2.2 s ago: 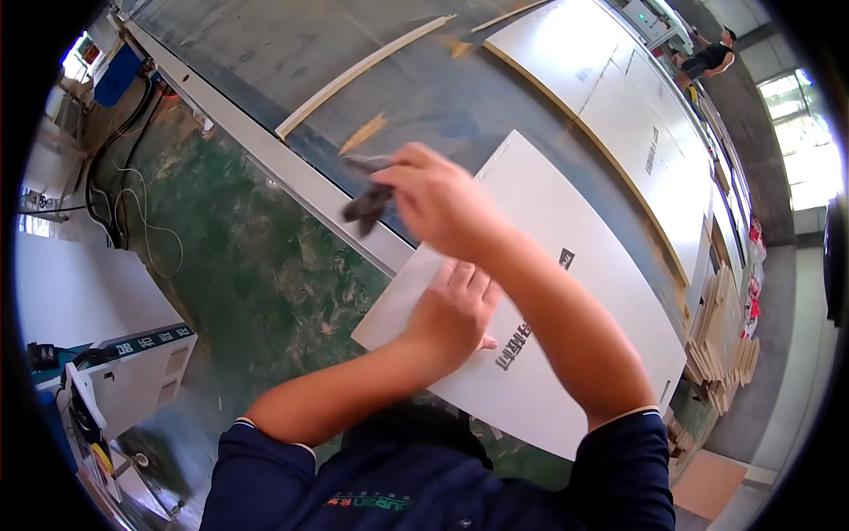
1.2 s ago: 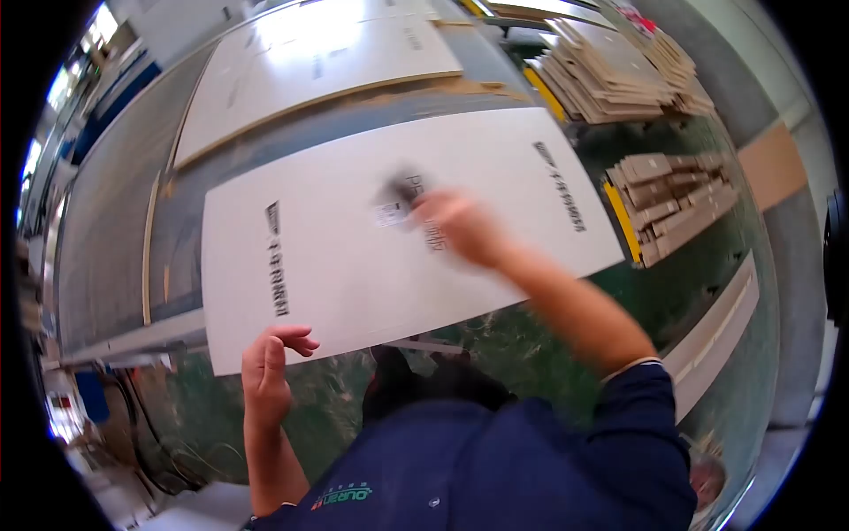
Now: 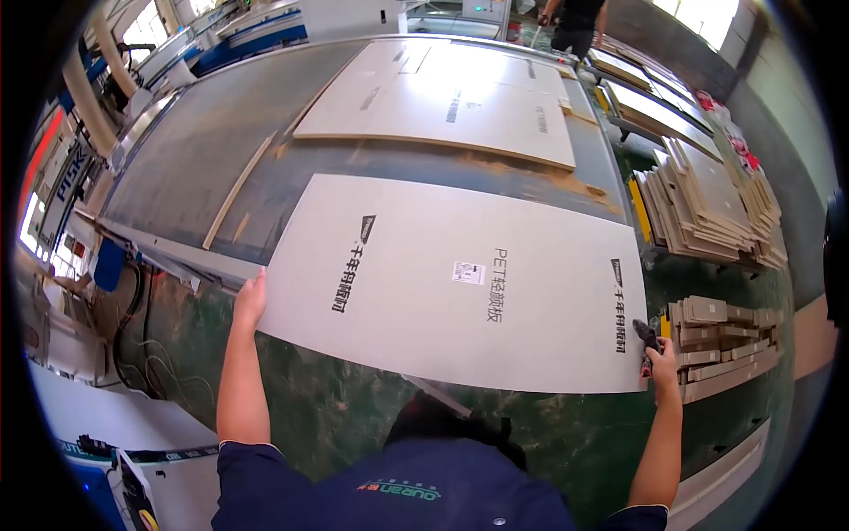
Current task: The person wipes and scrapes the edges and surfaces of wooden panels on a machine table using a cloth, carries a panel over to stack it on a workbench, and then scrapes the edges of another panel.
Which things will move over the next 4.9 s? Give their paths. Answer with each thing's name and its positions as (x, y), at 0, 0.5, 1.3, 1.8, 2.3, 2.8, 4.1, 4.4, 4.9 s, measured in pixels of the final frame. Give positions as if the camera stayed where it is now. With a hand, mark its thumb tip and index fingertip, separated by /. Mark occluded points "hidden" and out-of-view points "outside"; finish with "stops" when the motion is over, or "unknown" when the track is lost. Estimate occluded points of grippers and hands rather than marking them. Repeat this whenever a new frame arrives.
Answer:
gray work glove used as a wiping cloth: (647, 339) (652, 294) (570, 169) (567, 167) (573, 164) (594, 187) (621, 371) (638, 366) (627, 223)
longer white panel with two logos: (462, 279) (295, 257) stops
shorter white panel with one logo: (467, 106) (467, 106) (469, 110) (468, 112) (472, 114) (480, 134) (475, 273) (473, 284) (473, 284)
left hand: (260, 269)/(257, 283) (298, 233)/(282, 232) (386, 135)/(365, 135) (377, 130)/(361, 133) (372, 126)/(366, 135) (364, 142)/(361, 151) (309, 324)/(305, 328) (313, 331)/(299, 324) (422, 324)/(410, 270)
right hand: (649, 350)/(652, 340) (661, 299)/(659, 286) (574, 169)/(570, 165) (572, 167)/(571, 165) (577, 163)/(571, 160) (601, 188)/(594, 186) (630, 368)/(627, 368) (649, 364)/(646, 359) (628, 223)/(634, 221)

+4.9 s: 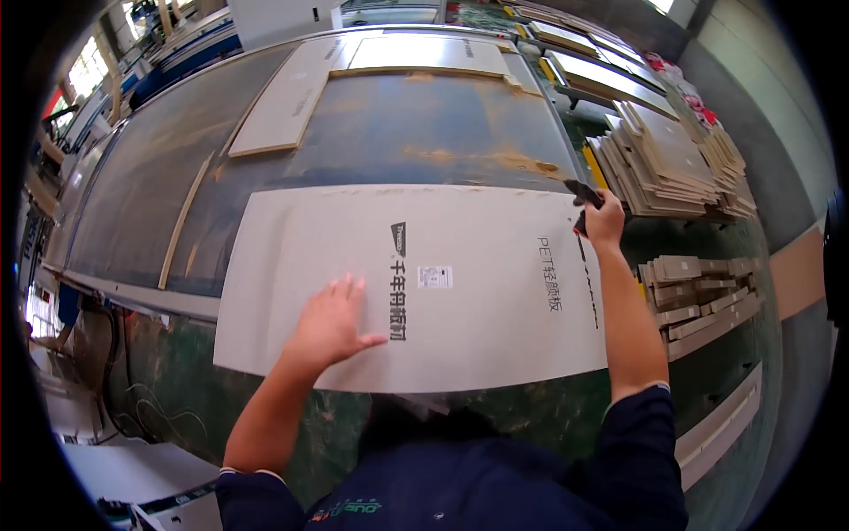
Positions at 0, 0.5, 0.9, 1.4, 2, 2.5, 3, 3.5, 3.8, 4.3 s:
gray work glove used as a wiping cloth: (585, 199) (536, 189) (461, 181) (504, 185) (347, 182) (379, 190) (194, 196) (279, 200) (278, 205) (266, 237)
left hand: (380, 340)/(358, 285) (381, 343)/(361, 284) (382, 340)/(365, 283) (380, 339)/(362, 282) (380, 343)/(359, 287) (376, 338)/(355, 289) (376, 341)/(358, 304) (364, 365)/(339, 310) (341, 394)/(324, 344) (340, 393)/(323, 344)
right hand: (587, 199)/(593, 195) (543, 193)/(544, 185) (475, 192)/(473, 186) (502, 188)/(508, 193) (349, 195)/(350, 200) (381, 185)/(390, 189) (208, 176)/(209, 181) (284, 200)/(286, 200) (282, 203)/(286, 205) (275, 241)/(281, 244)

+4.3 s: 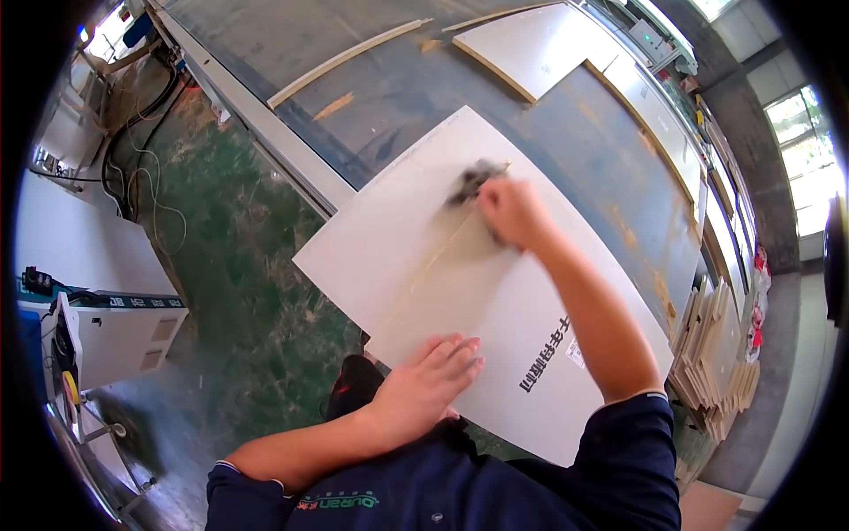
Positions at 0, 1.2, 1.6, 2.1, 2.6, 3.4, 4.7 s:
gray work glove used as a wiping cloth: (478, 183) (379, 310) (347, 432) (497, 308) (458, 296) (526, 185) (573, 299)
left hand: (452, 411)/(481, 363) (455, 412)/(470, 381) (461, 484)/(481, 475) (376, 358)/(373, 348) (341, 322)/(334, 333) (391, 329)/(398, 295) (487, 375)/(510, 341)
right hand: (487, 198)/(486, 205) (402, 301)/(395, 297) (362, 403)/(359, 399) (516, 303)/(513, 293) (462, 338)/(459, 321) (548, 209)/(545, 204) (581, 325)/(575, 316)

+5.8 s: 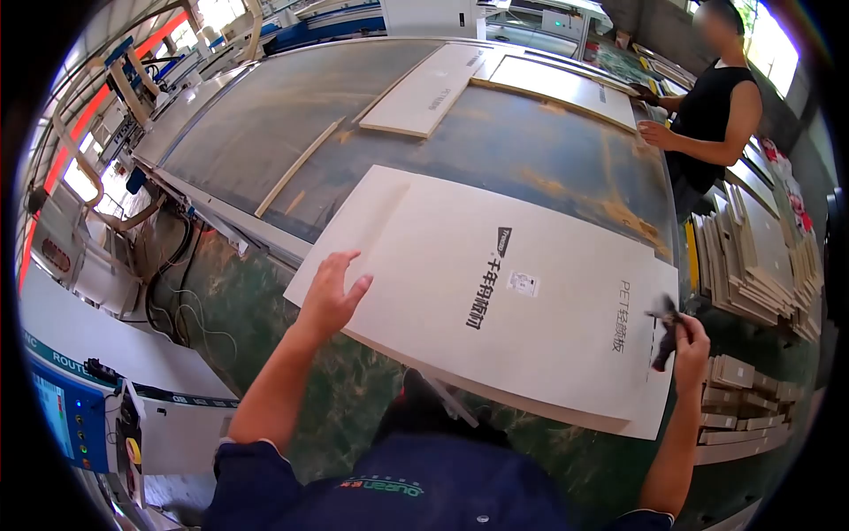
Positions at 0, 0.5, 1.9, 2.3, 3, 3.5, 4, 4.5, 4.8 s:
gray work glove used as a wiping cloth: (665, 327) (534, 295) (645, 374) (640, 378) (537, 370) (496, 357) (488, 352) (579, 376) (635, 386)
shorter white panel with one logo: (515, 283) (515, 283) (516, 286) (511, 284) (394, 282) (362, 275) (353, 275) (428, 286) (506, 295)
left hand: (368, 279)/(357, 254) (378, 160)/(362, 151) (374, 276)/(365, 263) (375, 274)/(364, 261) (265, 263)/(262, 265) (250, 259)/(249, 270) (247, 261)/(245, 273) (300, 273)/(293, 277) (368, 278)/(352, 269)
right hand: (681, 325)/(679, 318) (534, 302)/(533, 295) (656, 366)/(657, 366) (653, 370)/(652, 370) (548, 367)/(548, 369) (502, 359)/(506, 358) (494, 356)/(497, 354) (590, 370)/(591, 370) (645, 381)/(645, 384)

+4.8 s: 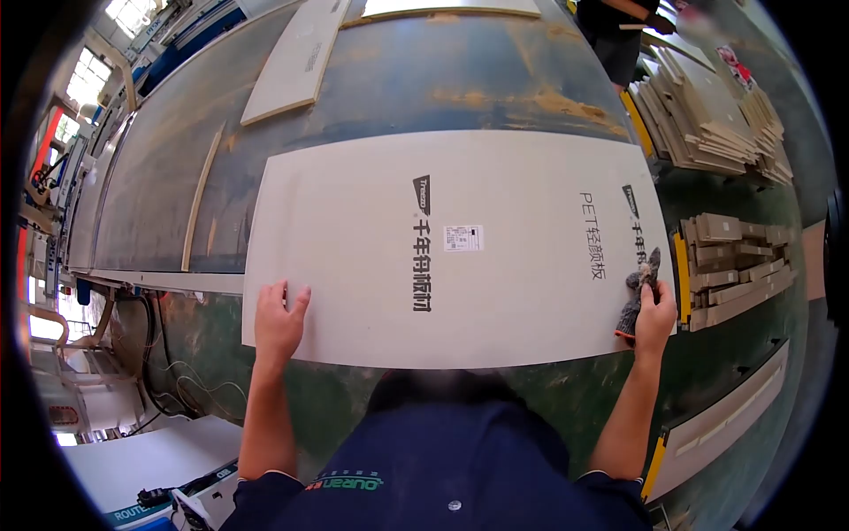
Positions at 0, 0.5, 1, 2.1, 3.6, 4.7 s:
gray work glove used as a wiping cloth: (638, 292) (682, 276) (668, 293) (655, 309) (623, 440) (723, 220)
longer white panel with two logos: (265, 246) (273, 243) (270, 252) (265, 242) (544, 104) (576, 29)
shorter white panel with one logo: (458, 240) (466, 238) (465, 239) (462, 240) (622, 250) (652, 100)
left hand: (302, 291)/(284, 286) (255, 266)/(241, 272) (250, 271)/(242, 285) (240, 245)/(260, 255) (522, 90)/(519, 110) (548, 28)/(553, 41)
right hand: (648, 285)/(647, 287) (697, 255)/(695, 260) (681, 271)/(682, 276) (671, 290)/(665, 296) (642, 441)/(641, 438) (733, 214)/(731, 215)

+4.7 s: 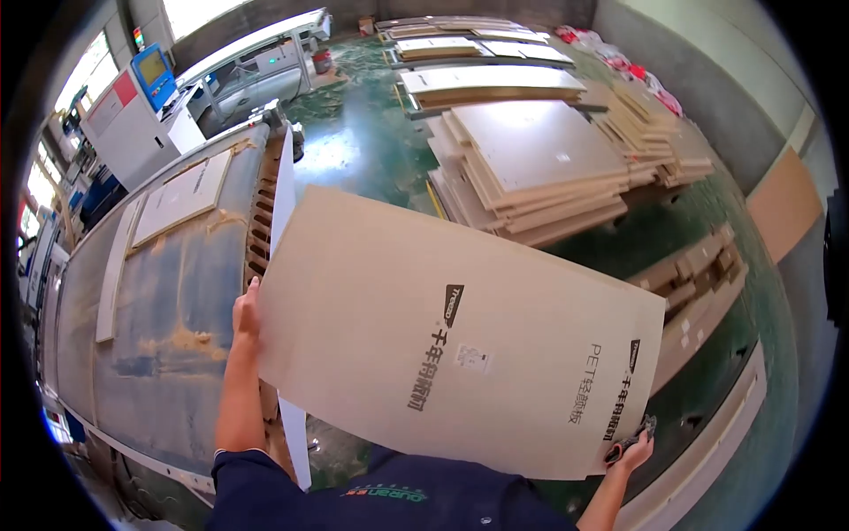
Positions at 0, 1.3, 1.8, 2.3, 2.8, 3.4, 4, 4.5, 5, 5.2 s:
gray work glove used as a wiping cloth: (629, 442) (479, 110) (424, 65) (407, 41) (408, 29) (450, 23) (475, 33) (479, 42) stops
longer white panel with two logos: (279, 281) (302, 69) (296, 51) (293, 37) (330, 23) (375, 18) (394, 31) (402, 39) stops
shorter white panel with one logo: (467, 348) (381, 87) (355, 61) (345, 43) (367, 31) (411, 26) (430, 35) (436, 44) stops
left hand: (253, 279)/(274, 293) (289, 73)/(296, 77) (286, 54)/(291, 56) (287, 40)/(291, 43) (323, 24)/(326, 27) (369, 21)/(371, 24) (385, 33)/(388, 36) (393, 42)/(396, 45) stops
right hand: (647, 428)/(645, 421) (488, 99)/(490, 102) (432, 58)/(434, 61) (412, 35)/(413, 38) (413, 25)/(414, 28) (453, 20)/(455, 22) (477, 31)/(478, 32) (480, 40)/(480, 42) stops

